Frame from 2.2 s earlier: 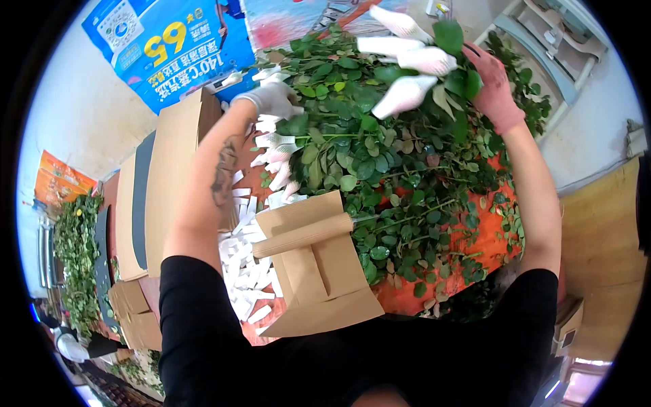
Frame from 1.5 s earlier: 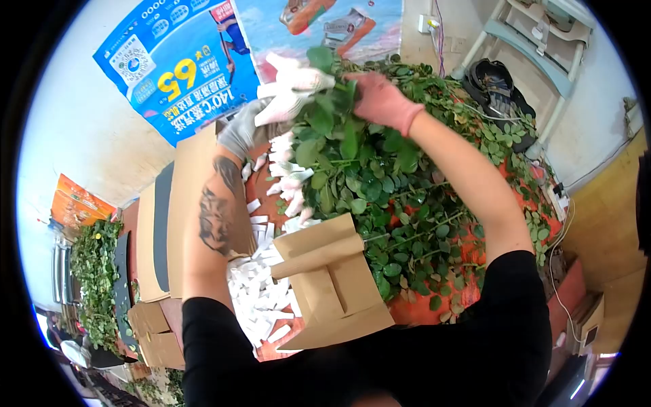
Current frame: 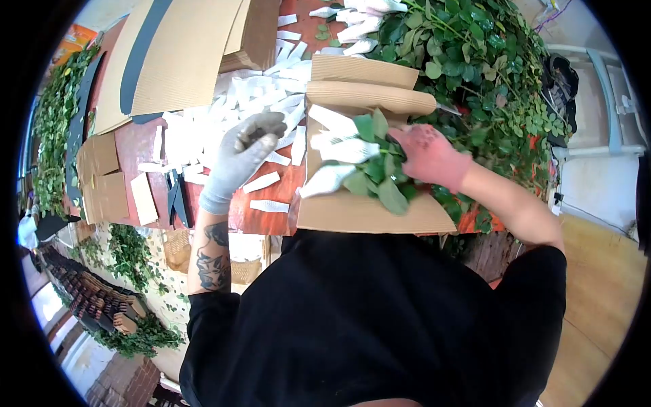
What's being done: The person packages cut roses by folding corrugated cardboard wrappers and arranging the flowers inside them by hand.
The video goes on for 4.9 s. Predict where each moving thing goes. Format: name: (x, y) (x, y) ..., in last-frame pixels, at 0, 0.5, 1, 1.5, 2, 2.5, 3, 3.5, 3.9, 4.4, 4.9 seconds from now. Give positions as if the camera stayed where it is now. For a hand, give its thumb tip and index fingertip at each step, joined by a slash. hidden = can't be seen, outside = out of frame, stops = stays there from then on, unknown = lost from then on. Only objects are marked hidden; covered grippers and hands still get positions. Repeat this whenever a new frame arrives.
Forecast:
bunch of pink roses with leafy stems: (374, 161) (389, 148) (389, 151) (409, 156) (397, 158) (385, 153) (375, 150) (363, 146) (362, 150) (366, 148) (373, 148)
left hand: (276, 137)/(283, 119) (324, 147)/(335, 116) (330, 152)/(332, 123) (343, 157)/(353, 124) (346, 162)/(358, 120) (337, 156)/(334, 131) (334, 155)/(334, 132) (319, 154)/(316, 134) (322, 154)/(319, 138) (325, 145)/(321, 135) (333, 146)/(332, 134)
right hand: (408, 161)/(392, 130) (434, 159)/(429, 126) (417, 164)/(413, 132) (468, 164)/(475, 139) (623, 196)/(627, 188) (391, 139)/(380, 115) (392, 141)/(381, 127) (383, 155)/(378, 129) (361, 148)/(358, 128) (363, 151)/(363, 124) (370, 157)/(366, 144)

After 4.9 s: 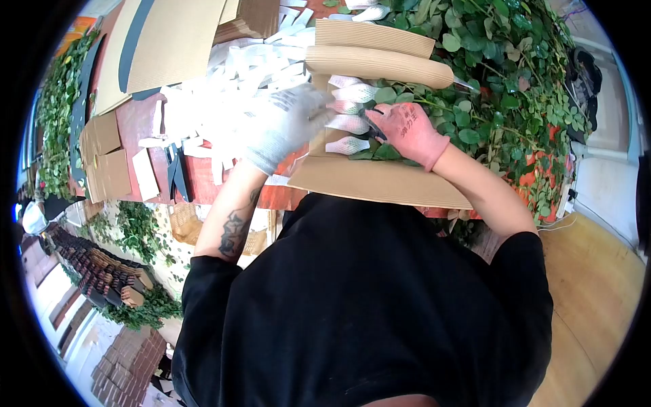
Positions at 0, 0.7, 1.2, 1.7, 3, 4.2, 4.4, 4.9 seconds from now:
bunch of pink roses with leafy stems: (381, 122) (380, 122) (378, 121) (383, 122) (373, 120) (375, 120) (368, 123) (362, 121)
white foam net sleeve: (347, 146) (347, 146) (340, 146) (264, 152) hidden hidden hidden hidden
left hand: (336, 118)/(336, 105) (338, 130)/(344, 120) (327, 150)/(323, 141) (275, 137)/(282, 126) (313, 133)/(317, 122) (333, 136)/(339, 132) (334, 139)/(342, 131) (313, 132)/(316, 118)
right hand: (378, 131)/(374, 117) (368, 154)/(360, 135) (371, 151)/(358, 134) (373, 152)/(357, 131) (368, 139)/(356, 114) (371, 154)/(368, 141) (366, 140)/(368, 126) (372, 144)/(365, 125)

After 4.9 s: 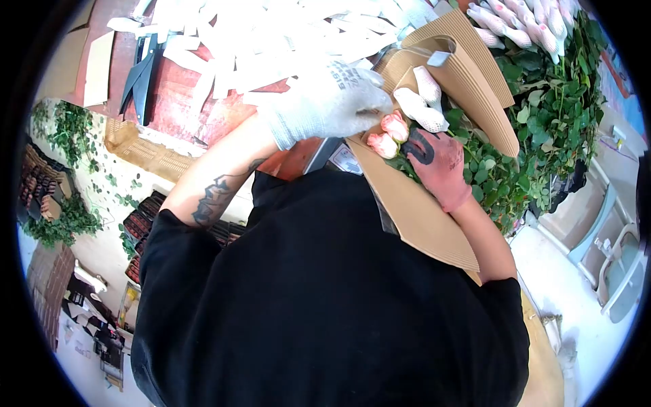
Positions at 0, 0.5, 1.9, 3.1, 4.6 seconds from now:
bunch of pink roses with leafy stems: (427, 137) (433, 138) (431, 128) (433, 145) (434, 150)
left hand: (375, 119)/(386, 105) (392, 127)/(392, 120) (382, 129)/(381, 127) (387, 151)/(409, 151) (412, 169)/(423, 148)
right hand: (409, 154)/(414, 132) (409, 160)/(416, 135) (416, 161)/(417, 142) (423, 140)/(428, 117) (437, 131)/(436, 118)

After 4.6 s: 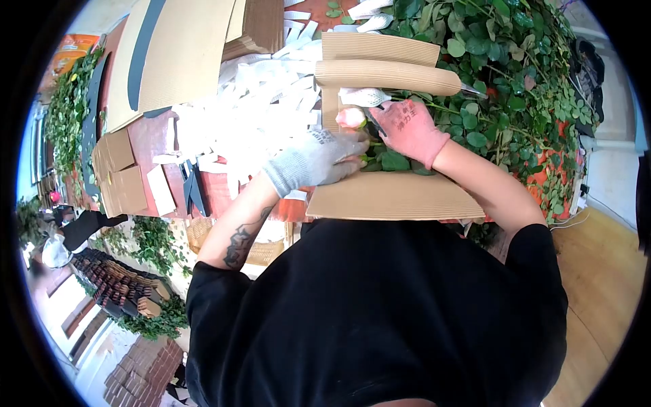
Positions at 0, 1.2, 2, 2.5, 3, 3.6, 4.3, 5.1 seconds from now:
bunch of pink roses with leafy stems: (384, 137) (404, 139) (389, 142) (392, 141) (393, 141) (394, 136) (390, 139) (385, 138)
white foam net sleeve: hidden (418, 95) (366, 120) (366, 120) (368, 122) hidden hidden hidden
white foam net sleeve: hidden (361, 104) (361, 104) (350, 106) (356, 101) (365, 95) (365, 95) (332, 97)
left hand: (359, 162)/(367, 142) (358, 164)/(367, 138) (341, 120)/(344, 110) (324, 108)/(322, 103) (342, 117)/(361, 105) (353, 124)/(358, 120) (325, 102)/(323, 93) (298, 106)/(296, 96)
right hand: (386, 122)/(379, 113) (454, 118)/(456, 87) (390, 121)/(382, 100) (394, 119)/(382, 98) (395, 120)/(378, 101) (403, 116)/(391, 95) (382, 99)/(386, 98) (382, 107)/(373, 96)

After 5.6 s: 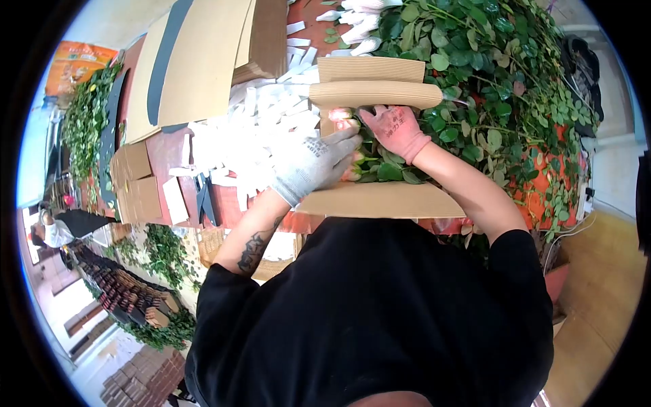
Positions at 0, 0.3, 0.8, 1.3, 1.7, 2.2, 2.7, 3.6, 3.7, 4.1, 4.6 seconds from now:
bunch of pink roses with leafy stems: (378, 151) (379, 151) (378, 150) (372, 150) (376, 150) (374, 149) (370, 146) stops
left hand: (350, 159)/(356, 137) (353, 164)/(355, 136) (344, 159)/(353, 141) (345, 166)/(352, 151) (333, 143)/(343, 129) (343, 148)/(346, 135) (338, 156)/(342, 145) (324, 168)/(339, 160) (326, 179)/(344, 176) (325, 177)/(344, 170) (332, 164)/(350, 150)
right hand: (371, 120)/(366, 112) (372, 120)/(367, 112) (372, 134)/(375, 125) (364, 135)/(363, 122) (368, 136)/(365, 124) (375, 153)/(371, 139) (371, 156)/(364, 152) (370, 167)/(371, 155) (372, 164)/(372, 151) (372, 158)/(367, 150) (365, 134)/(368, 123)

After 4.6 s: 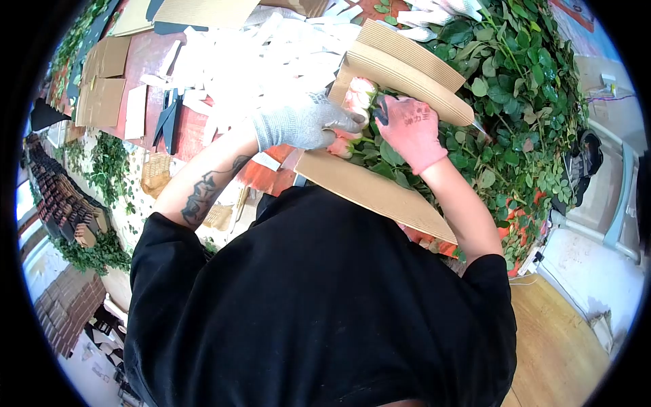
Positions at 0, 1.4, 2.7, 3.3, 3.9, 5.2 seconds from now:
bunch of pink roses with leafy stems: (381, 130) (408, 143) hidden hidden hidden hidden
folded corrugated cardboard wrapper: (387, 130) (394, 120) (381, 135) (390, 145) (385, 163) (392, 127)
small rectangular cardboard strip: (135, 112) (135, 112) (138, 109) (353, 95) (409, 149) (413, 147)
left hand: (334, 134)/(359, 127) (318, 53)/(319, 21) (145, 120)/(121, 120) (292, 123)/(335, 100) (351, 210)/(373, 180) (354, 184)/(345, 171)
right hand: (379, 117)/(387, 108) (419, 23)/(415, 12) (360, 157)/(336, 125) (366, 158)/(372, 109) (415, 146)/(405, 144) (384, 133)/(391, 144)

